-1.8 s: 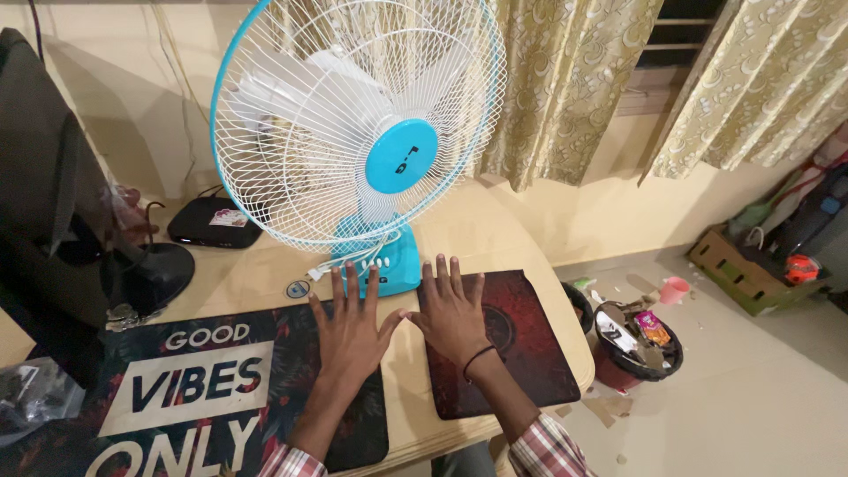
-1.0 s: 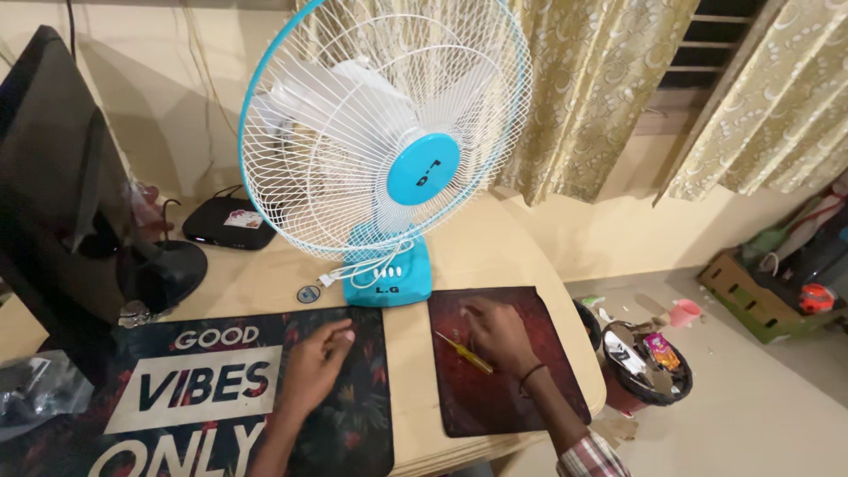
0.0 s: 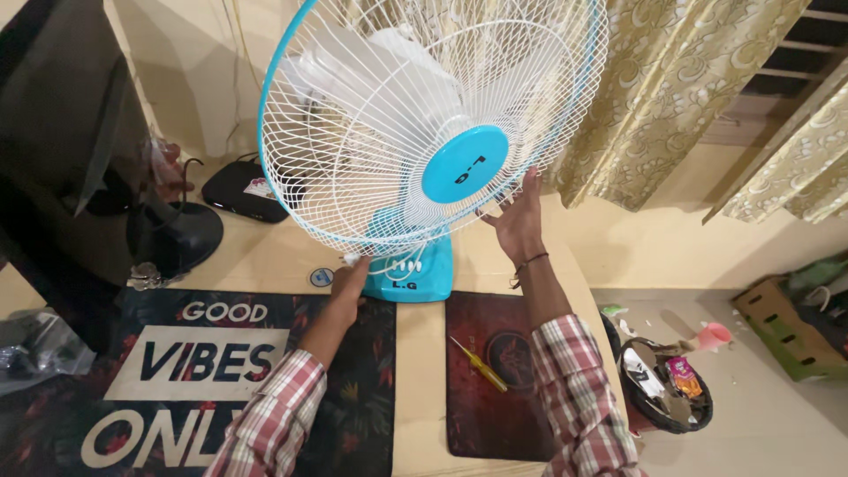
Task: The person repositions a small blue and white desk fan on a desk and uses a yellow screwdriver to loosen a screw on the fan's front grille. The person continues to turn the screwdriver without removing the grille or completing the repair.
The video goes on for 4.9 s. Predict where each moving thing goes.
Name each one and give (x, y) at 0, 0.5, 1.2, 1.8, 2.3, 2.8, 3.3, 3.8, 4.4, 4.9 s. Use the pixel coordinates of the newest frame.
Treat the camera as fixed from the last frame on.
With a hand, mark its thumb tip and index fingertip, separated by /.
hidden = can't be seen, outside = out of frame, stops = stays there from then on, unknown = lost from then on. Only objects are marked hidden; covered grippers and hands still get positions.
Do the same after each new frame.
blue and white desk fan: (431, 152) (429, 145) (437, 155) (417, 182) (394, 199) (391, 186) (408, 178) (407, 198) (404, 229) (406, 238)
left hand: (369, 254)/(368, 267) (387, 256)/(378, 258) (378, 260)/(370, 261) (314, 275)/(299, 275) (295, 268)/(283, 265) (309, 285)/(296, 271) (261, 276)/(234, 269) (221, 284)/(182, 274) (227, 260)/(172, 253) (252, 233)/(200, 218)
right hand: (537, 169)/(526, 161) (526, 190)/(521, 181) (544, 201)/(544, 180) (527, 244)/(534, 211) (493, 290)/(535, 249) (501, 271)/(546, 234) (513, 273)/(543, 248) (502, 303)/(513, 280) (489, 316)/(477, 295) (483, 311)/(466, 300)

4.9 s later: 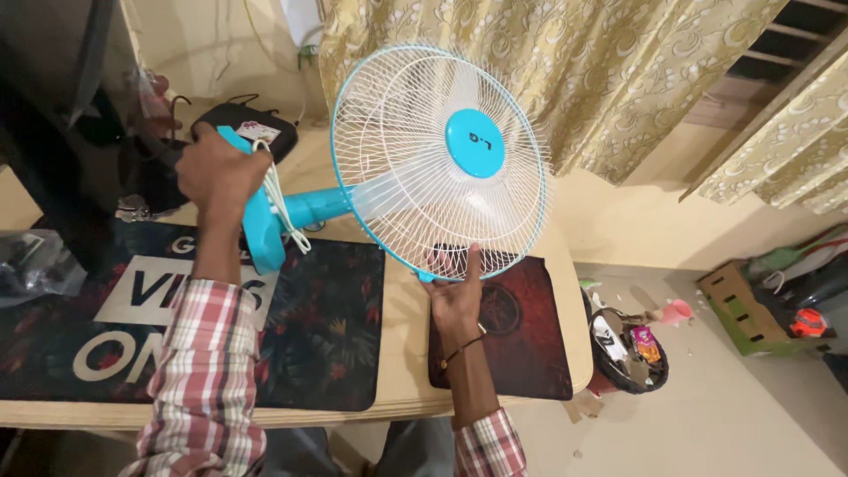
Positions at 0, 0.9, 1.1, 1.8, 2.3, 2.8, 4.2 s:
blue and white desk fan: (408, 175) (418, 187) (415, 185) (415, 185) (417, 182) (417, 183) (398, 194)
yellow screwdriver: (466, 300) (466, 300) (466, 300) (457, 308) (522, 330) (563, 227) (499, 337)
left hand: (259, 158)/(208, 139) (274, 187)/(246, 167) (359, 266)/(345, 247) (377, 266)/(381, 266) (391, 229)/(386, 237) (391, 216)/(363, 193) (358, 189)/(363, 194)
right hand: (475, 250)/(459, 242) (441, 272)/(416, 266) (440, 274)/(420, 270) (458, 314)/(464, 308) (504, 327)/(514, 327) (557, 215)/(542, 211) (487, 337)/(499, 320)

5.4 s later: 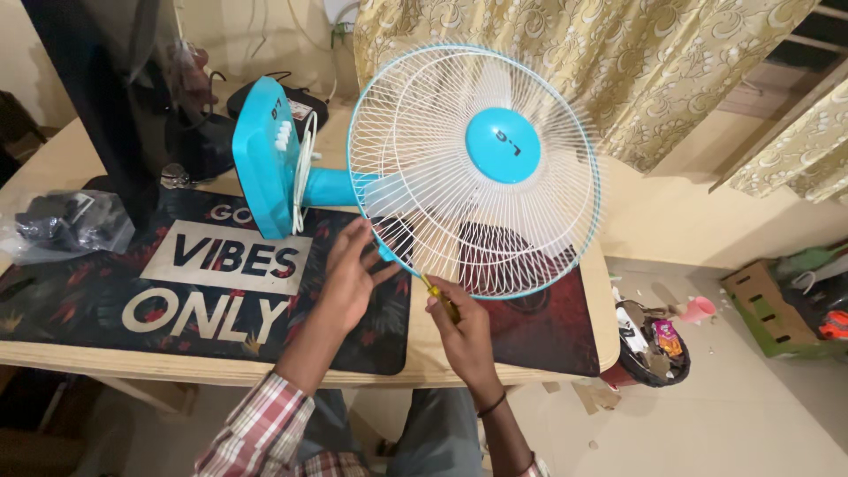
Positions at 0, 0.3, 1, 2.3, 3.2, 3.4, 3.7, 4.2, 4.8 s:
blue and white desk fan: (435, 180) (435, 180) (435, 180) (452, 185) (439, 165) (443, 159) (439, 161) (438, 148) (431, 131)
yellow screwdriver: (439, 295) (433, 304) (422, 310) (588, 302) (632, 201) (630, 198) (605, 235) (408, 211) (461, 134)
left hand: (363, 229)/(370, 221) (368, 257)/(376, 253) (378, 259)/(382, 263) (416, 202)/(374, 193) (380, 130)/(397, 142) (377, 116)/(396, 139) (372, 111)/(383, 127) (362, 100)/(367, 113) (368, 81)/(373, 106)
right hand: (432, 299)/(430, 279) (428, 311)/(428, 292) (420, 323)/(422, 303) (582, 296)/(583, 289) (595, 178)/(610, 199) (589, 189)/(607, 202) (586, 234)/(580, 237) (403, 213)/(408, 204) (453, 140)/(471, 136)

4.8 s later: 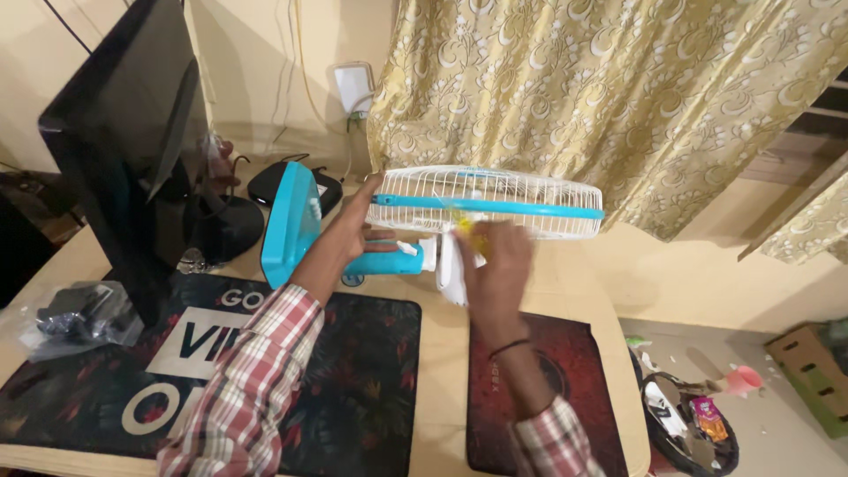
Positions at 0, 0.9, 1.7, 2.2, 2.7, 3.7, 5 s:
blue and white desk fan: (440, 219) (439, 228) (427, 260) (422, 258) (420, 239) (421, 237) (443, 229)
yellow screwdriver: (466, 229) (523, 216) (535, 256) (419, 279) (394, 250) (387, 246) (393, 235)
left hand: (379, 176)/(385, 194) (369, 281)/(373, 251) (355, 275)/(341, 256) (361, 246)/(364, 225) (358, 239)/(357, 229) (358, 239)/(356, 232) (356, 234)/(359, 225)
right hand: (459, 235)/(476, 231) (498, 247)/(534, 210) (518, 273)/(548, 254) (424, 295)/(431, 266) (404, 267)/(408, 247) (396, 258)/(400, 251) (412, 258)/(402, 241)

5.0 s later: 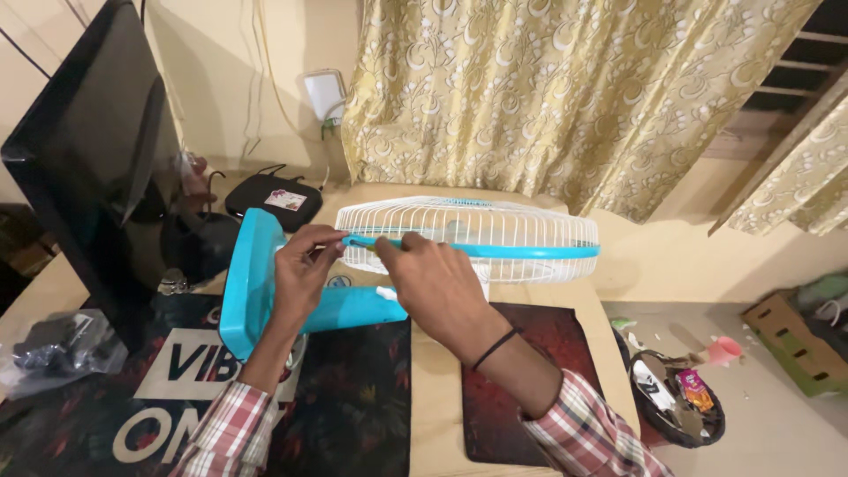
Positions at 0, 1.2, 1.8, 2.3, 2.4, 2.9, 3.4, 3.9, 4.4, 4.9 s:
blue and white desk fan: (427, 236) (416, 259) (414, 261) (417, 260) (417, 260) (413, 257) (415, 257) (415, 247) (414, 258) (415, 259)
right hand: (398, 266)/(387, 250) (397, 249)/(403, 244) (399, 262)/(386, 244) (402, 260)/(398, 246) (399, 263)/(395, 248) (396, 273)/(387, 252) (399, 268)/(394, 253) (388, 279)/(384, 276) (402, 270)/(393, 254) (401, 251)/(386, 241)

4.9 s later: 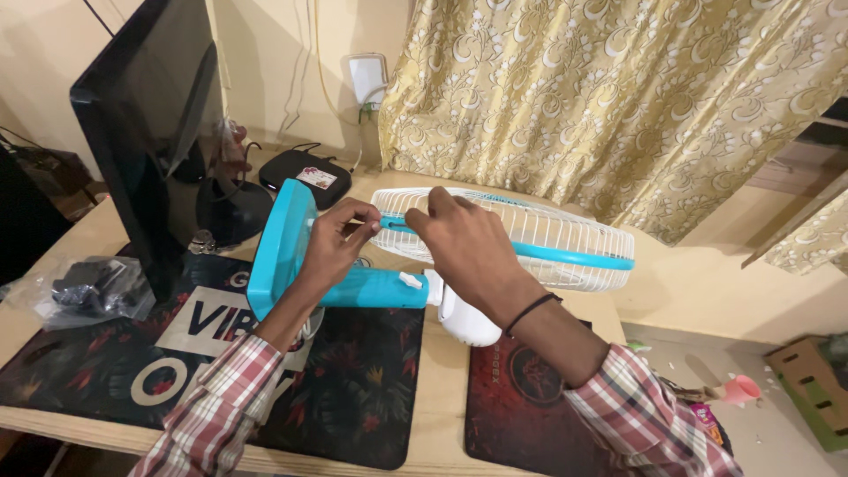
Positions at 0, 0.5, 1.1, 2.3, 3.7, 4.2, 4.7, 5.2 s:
right hand: (434, 234)/(420, 223) (411, 264)/(403, 239) (418, 246)/(430, 238) (452, 244)/(435, 227) (436, 252)/(423, 236) (432, 249)/(428, 238) (428, 243)/(420, 229) (438, 242)/(427, 231)

